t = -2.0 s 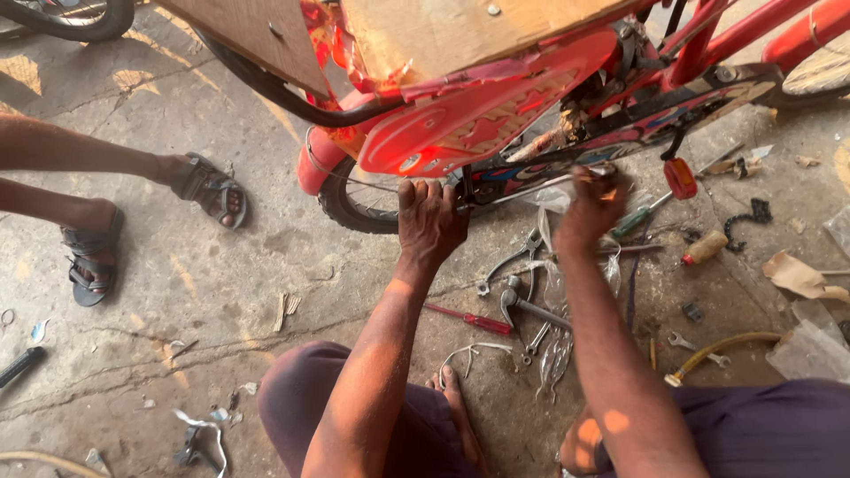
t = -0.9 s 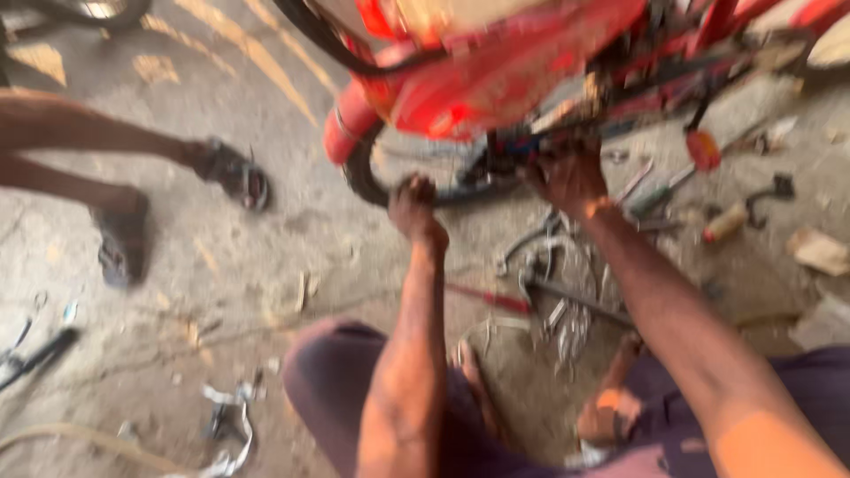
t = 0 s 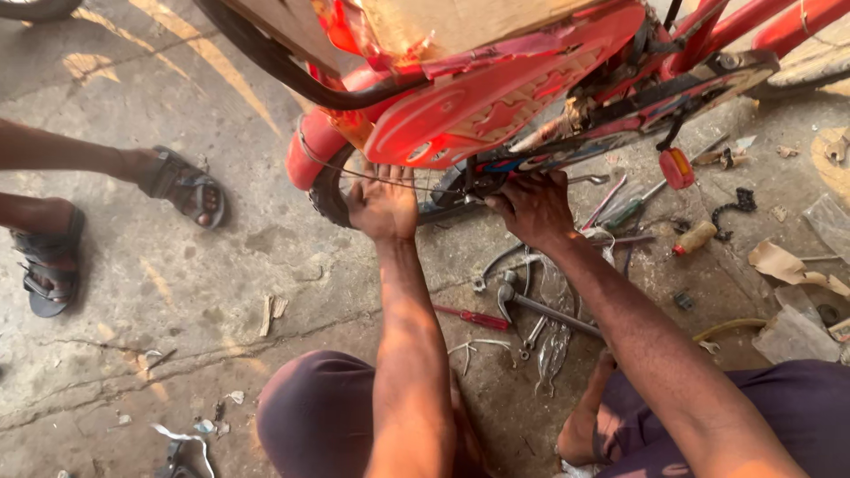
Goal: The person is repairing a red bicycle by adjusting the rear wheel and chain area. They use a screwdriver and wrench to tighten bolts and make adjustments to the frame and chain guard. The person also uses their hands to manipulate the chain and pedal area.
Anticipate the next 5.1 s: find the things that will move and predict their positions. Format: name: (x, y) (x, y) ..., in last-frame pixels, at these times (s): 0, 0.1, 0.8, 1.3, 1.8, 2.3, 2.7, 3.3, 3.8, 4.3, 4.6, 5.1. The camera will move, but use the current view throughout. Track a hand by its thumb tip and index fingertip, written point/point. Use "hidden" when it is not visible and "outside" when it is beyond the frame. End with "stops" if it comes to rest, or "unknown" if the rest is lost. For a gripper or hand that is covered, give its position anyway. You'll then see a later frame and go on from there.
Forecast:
red bicycle: (574, 93) (576, 99) (568, 94) (572, 86) (570, 78) (580, 65) (562, 68) (521, 97) (511, 88) (516, 98) (512, 96) (534, 85)
long double-ended ring wrench: (545, 187) (546, 189) (539, 186) (541, 190) (550, 184) (543, 186) (531, 221) (633, 268) stops
left hand: (353, 183)/(372, 146) (351, 183)/(368, 146) (339, 141)/(371, 122) (354, 170)/(366, 148) (469, 160)/(459, 149) (474, 154)/(477, 146) (451, 143)/(442, 161) (409, 161)/(427, 181) (516, 132)/(507, 118) (540, 138)/(516, 149) (544, 135)/(515, 153) (551, 124)/(521, 152)
right hand: (490, 199)/(497, 190) (489, 201)/(497, 191) (476, 207)/(486, 193) (479, 207)/(484, 187) (490, 195)/(486, 183) (492, 202)/(505, 182) (509, 230)/(521, 222) (645, 184)/(666, 172) (635, 184)/(657, 177) (640, 177)/(644, 177) (631, 186)/(633, 187) (610, 175)/(596, 186)

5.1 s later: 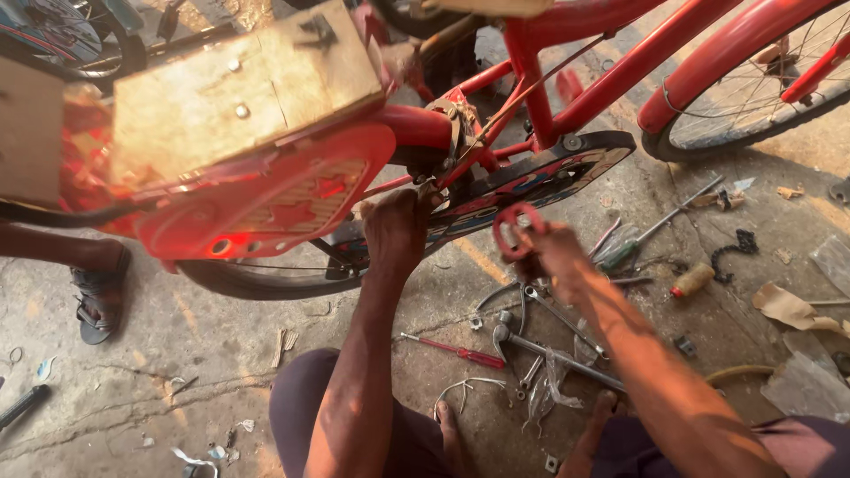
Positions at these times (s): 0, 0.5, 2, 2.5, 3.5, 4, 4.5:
red bicycle: (432, 153) (435, 147) (438, 153) (435, 157) (418, 158) (408, 164) (418, 152)
left hand: (437, 191)/(417, 214) (437, 191)/(417, 212) (433, 198)/(419, 212) (439, 198)/(419, 215) (417, 193)/(418, 182) (421, 191)/(412, 184) (427, 189)/(416, 178)
right hand: (519, 228)/(516, 235) (564, 199)/(561, 197) (574, 187)/(544, 209) (553, 200)/(519, 236) (518, 273)/(521, 274) (511, 364)/(509, 359) (501, 366)/(492, 360)

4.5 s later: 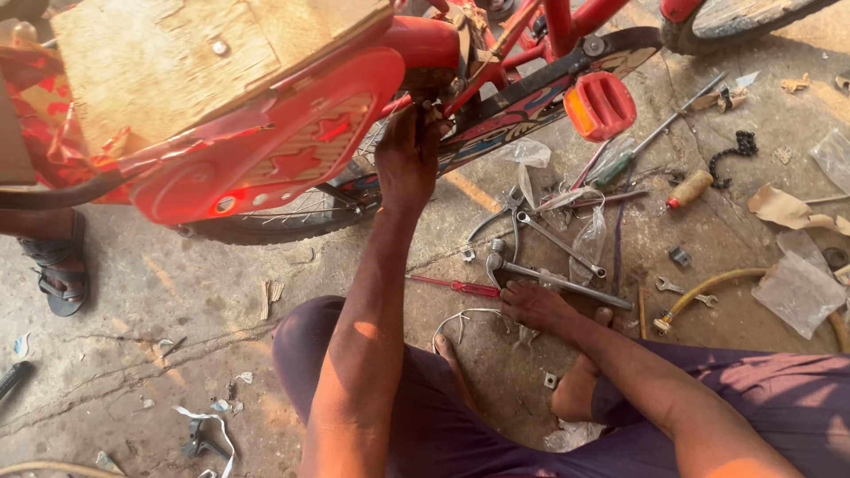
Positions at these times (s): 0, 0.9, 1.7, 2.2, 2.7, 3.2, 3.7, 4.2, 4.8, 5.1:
red bicycle: (432, 73) (428, 70) (428, 78) (423, 70) (442, 65) (472, 31) stops
red-handled screwdriver: (454, 285) (454, 285) (454, 285) (452, 297) (782, 69) outside outside outside outside outside
left hand: (440, 121)/(427, 109) (438, 120)/(427, 102) (442, 125)/(423, 109) (444, 128)/(424, 108) (444, 135)/(426, 136) (627, 17)/outside (618, 27)/(618, 20) (628, 19)/(627, 15) (628, 24)/(628, 19) (627, 37)/(623, 34)
right hand: (515, 308)/(506, 303) (510, 310)/(505, 306) (508, 287)/(507, 286) (479, 298)/(476, 290) outside outside outside outside outside outside

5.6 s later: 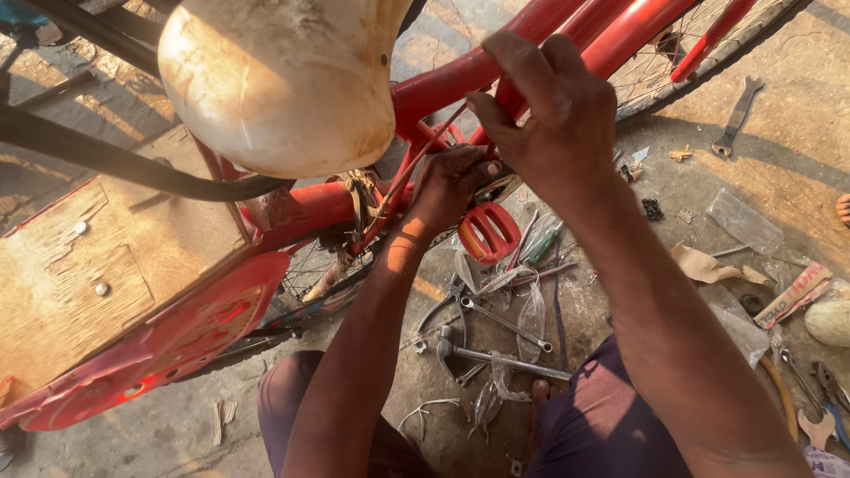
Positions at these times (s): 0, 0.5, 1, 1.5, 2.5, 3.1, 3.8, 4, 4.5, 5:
red bicycle: (341, 220) (341, 220) (341, 220) (341, 220) (341, 220) (334, 237) (325, 245) (329, 229) (321, 239) (320, 237)
red-handled screwdriver: (498, 117) (492, 117) (498, 120) (498, 117) (489, 116) (541, 142) (521, 374) stops
left hand: (495, 169)/(495, 159) (495, 168)/(496, 164) (491, 170)/(491, 164) (493, 171)/(492, 156) (489, 168)/(490, 163) (418, 228)/(410, 211) (355, 244)/(341, 223) (351, 239)/(339, 214) (351, 237)/(336, 226) (368, 245)/(357, 251)
right hand: (470, 100)/(498, 39) (474, 97)/(478, 42) (481, 102)/(502, 41) (475, 98)/(499, 31) (484, 99)/(486, 30) (526, 94)/(549, 71) (479, 362)/(481, 360) (472, 376)/(473, 373) (472, 384)/(471, 383) (470, 387)/(466, 384)

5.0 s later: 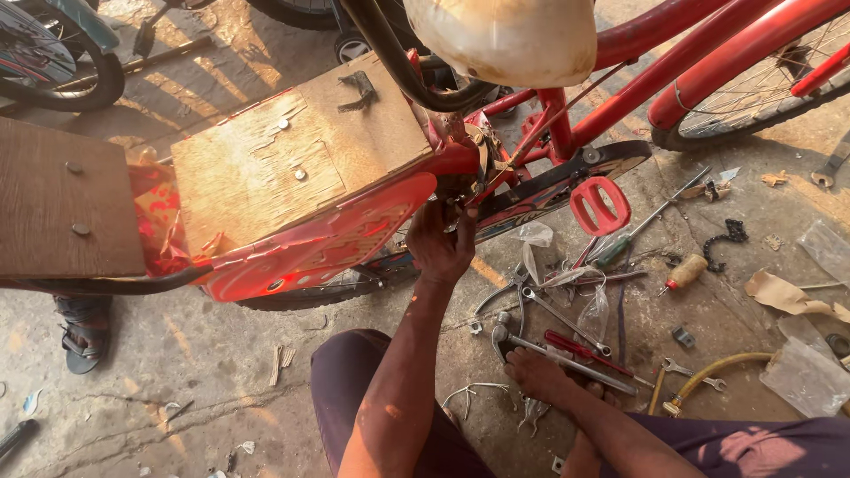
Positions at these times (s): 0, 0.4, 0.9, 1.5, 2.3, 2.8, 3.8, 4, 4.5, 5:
small combination wrench: hidden hidden hidden hidden (477, 241) (461, 219) (493, 281) (478, 228) (463, 220) (467, 214)
left hand: (469, 206)/(454, 212) (452, 198)/(453, 197) (457, 210)/(451, 200) (443, 214)/(443, 208) (433, 198)/(436, 190) (435, 198)/(438, 194) unknown
right hand: (517, 377)/(513, 374) (518, 378)/(516, 375) (517, 383)/(512, 380) (519, 380)/(504, 368) (483, 254)/(474, 253) (464, 229)/(453, 235) (499, 257)/(500, 260) (470, 230)/(476, 220) (453, 207)/(464, 192) (452, 208)/(459, 200)

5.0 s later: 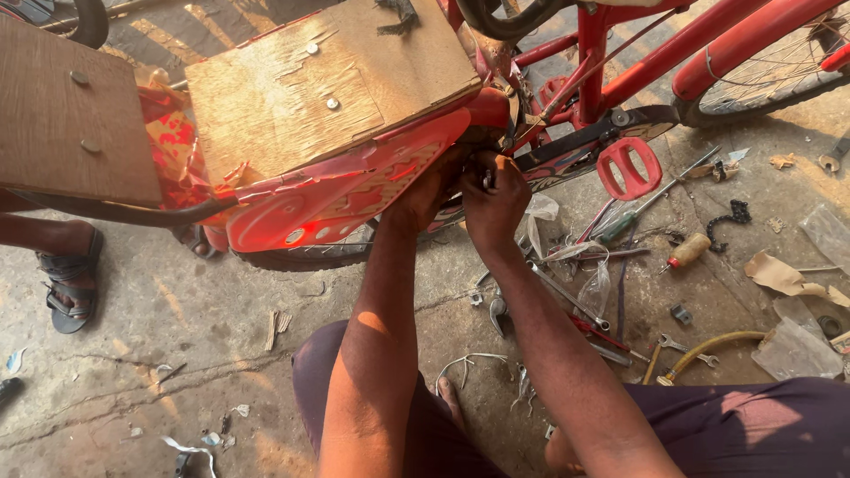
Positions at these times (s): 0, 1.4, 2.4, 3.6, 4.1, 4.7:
small combination wrench: (486, 178) hidden (532, 185) (478, 180) (488, 239) (496, 174)
right hand: (470, 170)/(479, 162) (483, 272)/(487, 270) (522, 195)/(512, 185) (471, 173)/(487, 155) (496, 227)/(494, 213) (508, 179)/(513, 181)

